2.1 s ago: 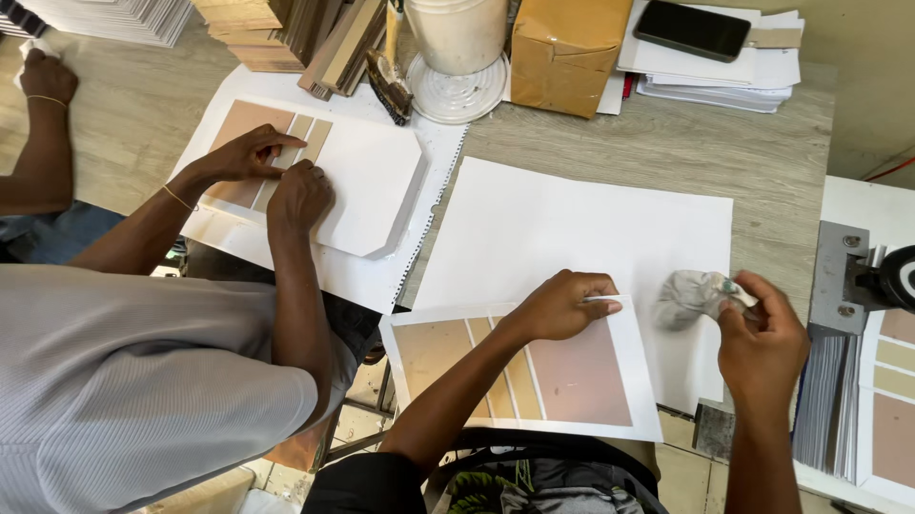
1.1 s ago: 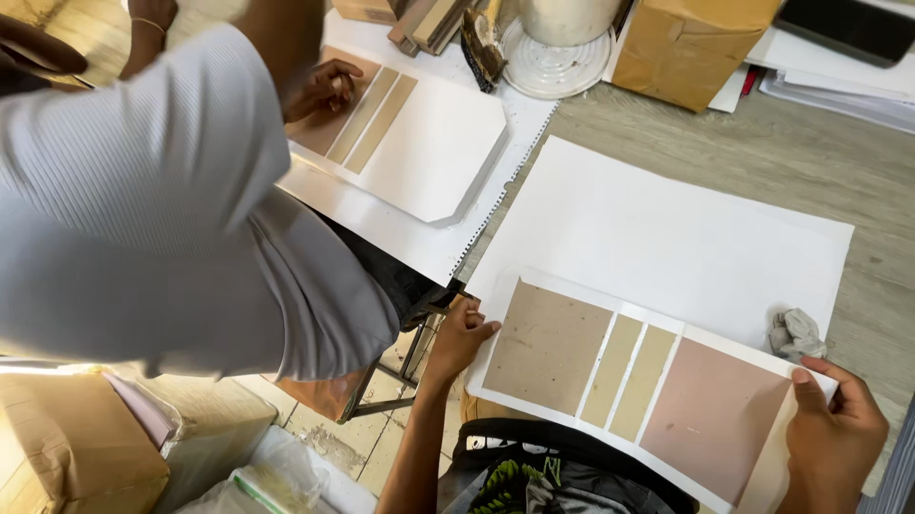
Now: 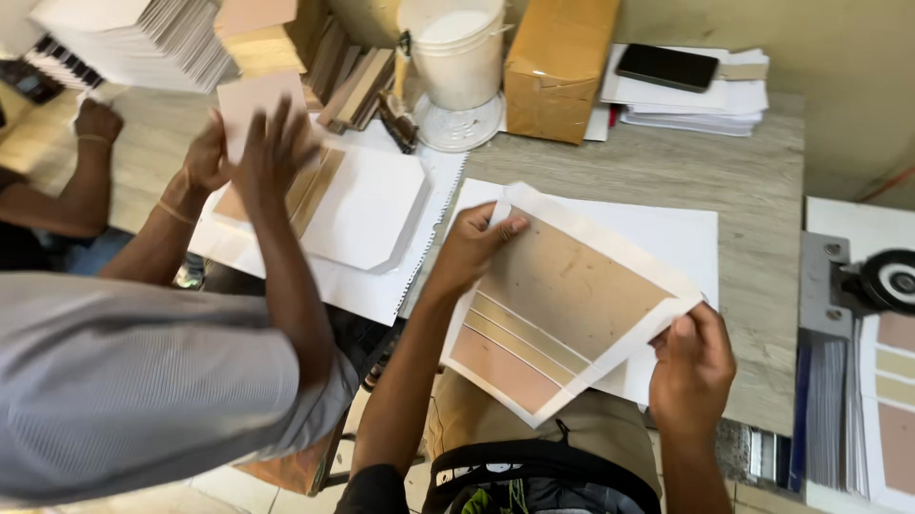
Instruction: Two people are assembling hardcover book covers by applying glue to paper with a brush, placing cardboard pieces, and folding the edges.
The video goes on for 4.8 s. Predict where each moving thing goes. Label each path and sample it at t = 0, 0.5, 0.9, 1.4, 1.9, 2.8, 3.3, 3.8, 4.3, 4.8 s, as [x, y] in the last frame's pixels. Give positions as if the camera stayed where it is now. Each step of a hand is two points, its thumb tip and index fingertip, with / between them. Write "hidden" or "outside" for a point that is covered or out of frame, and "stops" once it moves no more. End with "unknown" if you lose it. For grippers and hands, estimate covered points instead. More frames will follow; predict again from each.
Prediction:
white book cover with cardboard panels: [546, 311] [517, 378] [519, 401] [518, 399] [511, 399] [492, 365] [493, 364] [503, 343] [524, 329] [508, 332]
left hand: [527, 227]/[517, 239] [599, 319]/[592, 323] [626, 368]/[631, 363] [627, 352]/[641, 345] [621, 336]/[631, 341] [539, 263]/[536, 279] [531, 261]/[533, 275] [537, 229]/[551, 234] [559, 260]/[571, 217] [613, 309]/[624, 288]
right hand: [684, 328]/[673, 312] [641, 426]/[633, 411] [642, 360]/[632, 349] [634, 344]/[631, 349] [627, 342]/[622, 339] [623, 390]/[619, 402] [625, 382]/[607, 400] [635, 337]/[622, 334] [649, 288]/[637, 291] [608, 319]/[614, 294]

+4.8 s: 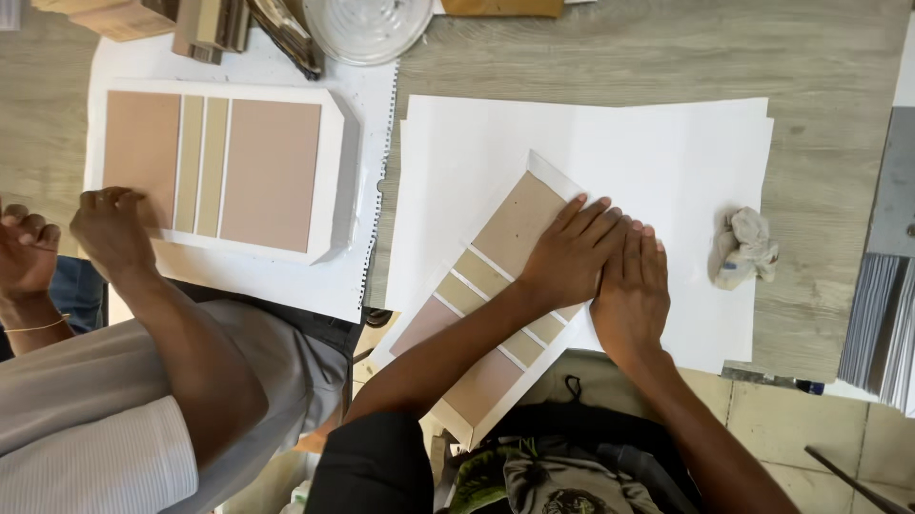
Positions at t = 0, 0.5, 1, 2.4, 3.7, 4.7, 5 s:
white book cover with cardboard panels: [493, 303] [496, 306] [497, 313] [502, 315] [500, 307] [567, 292] [568, 279]
crumpled gray-white rag: [743, 247] [722, 233] [623, 223] [603, 213] [776, 340] [776, 340] [786, 296]
left hand: [618, 259]/[631, 229] [593, 263]/[616, 242] [588, 252]/[584, 203] [536, 227]/[542, 213] [428, 332]/[403, 316] [378, 356]/[380, 359] [415, 343]/[424, 327]
right hand: [612, 270]/[618, 241] [716, 248]/[721, 227] [632, 257]/[625, 247] [622, 236]/[618, 236] [739, 283]/[771, 255] [912, 247]/[815, 272] [788, 329]/[810, 302]

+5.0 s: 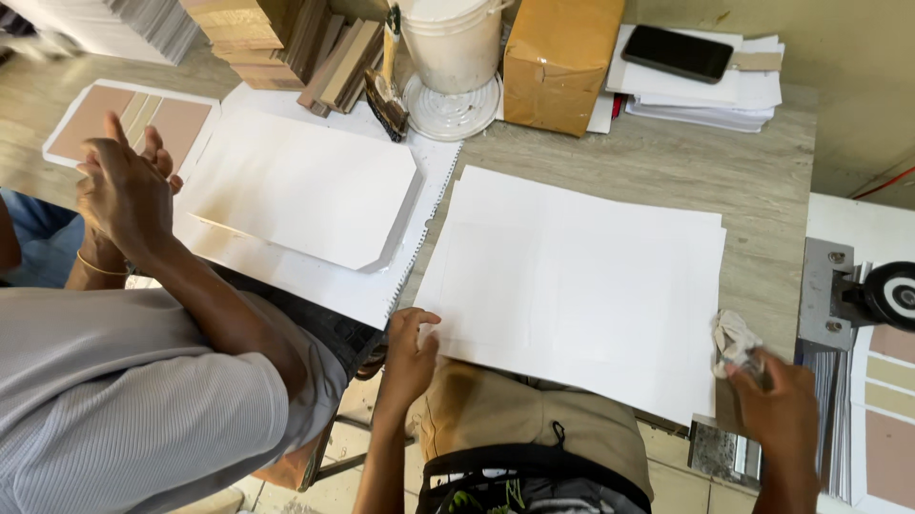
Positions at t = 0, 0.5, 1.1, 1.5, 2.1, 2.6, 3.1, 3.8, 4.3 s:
white book cover with cardboard panels: [566, 307] [557, 302] [551, 296] [548, 300] [546, 292] [546, 294] [543, 289] [553, 301] [551, 301]
crumpled gray-white rag: [735, 344] [571, 340] [584, 294] [564, 336] [549, 294] [542, 349] [540, 283] [537, 383] [554, 300]
left hand: [431, 344]/[441, 331] [490, 276]/[477, 256] stops
right hand: [738, 375]/[755, 358] [568, 360]/[566, 355] [592, 302]/[595, 306] [570, 346]/[569, 347] [558, 305]/[571, 307] [554, 372]/[539, 351] [550, 311]/[539, 284] [559, 406]/[532, 376] [568, 324]/[562, 301]

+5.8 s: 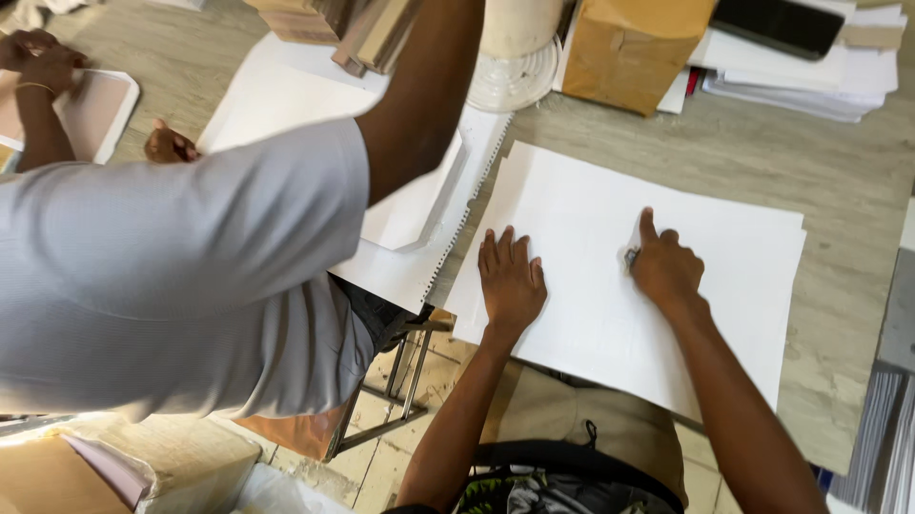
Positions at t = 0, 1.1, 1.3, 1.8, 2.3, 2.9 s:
white book cover with cardboard panels: [608, 306] [610, 309] [615, 313] [615, 319] [641, 338] [627, 331]
crumpled gray-white rag: [631, 258] [676, 321] [733, 195] [682, 141] stops
left hand: [538, 268]/[528, 251] [495, 305]/[499, 306] [487, 327]/[492, 312] [470, 350]/[479, 335] [497, 338]/[500, 335] [501, 328]/[499, 328]
right hand: [646, 262]/[652, 220] [702, 316]/[690, 304] [834, 253]/[809, 240] [760, 346]/[762, 327] [774, 385]/[787, 369] [759, 377]/[764, 360]

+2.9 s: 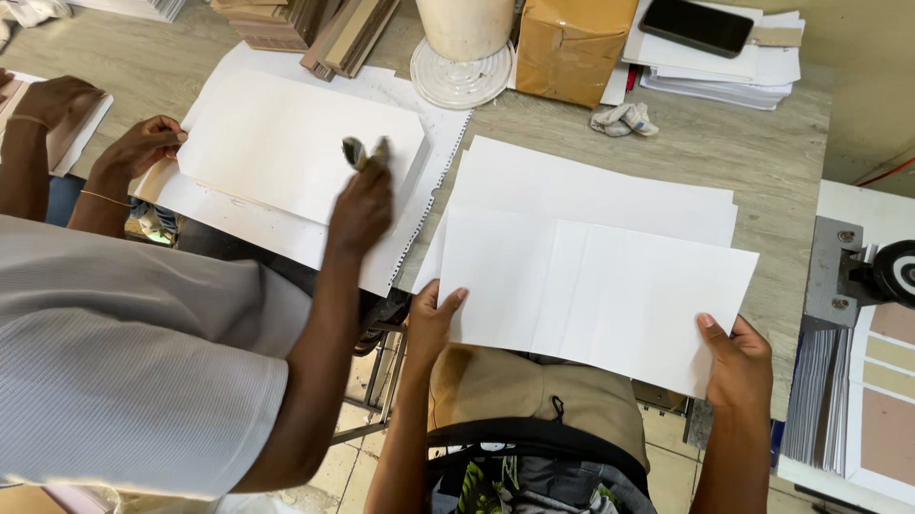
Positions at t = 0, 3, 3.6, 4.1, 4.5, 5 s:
white book cover with cardboard panels: [583, 293] outside outside [886, 362] hidden hidden
crumpled gray-white rag: [623, 120] [623, 120] [623, 120] [623, 120] [623, 120] [711, 233]
left hand: [466, 297]/[465, 299] [539, 388]/[547, 388] [540, 385]/[548, 385] [504, 321]/[520, 319] [441, 244]/[477, 230] [464, 245]/[485, 237]
right hand: [703, 325]/[708, 312] outside [896, 477]/outside [835, 380]/[866, 384] [599, 154]/[623, 109] [706, 247]/[707, 224]

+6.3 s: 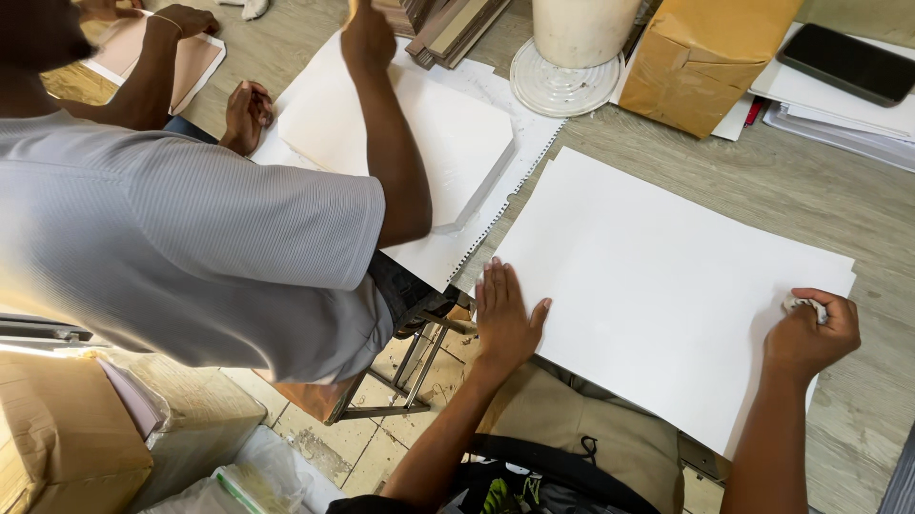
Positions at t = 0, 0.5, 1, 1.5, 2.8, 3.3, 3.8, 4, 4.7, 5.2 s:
left hand: [545, 306]/[505, 274] [579, 379]/[571, 383] [585, 392]/[596, 392] [586, 390]/[597, 390] [585, 383]/[597, 386] [585, 380]/[597, 383] [586, 378]/[599, 383] [587, 378]/[600, 382] [587, 376]/[600, 382] [591, 383]/[601, 387]

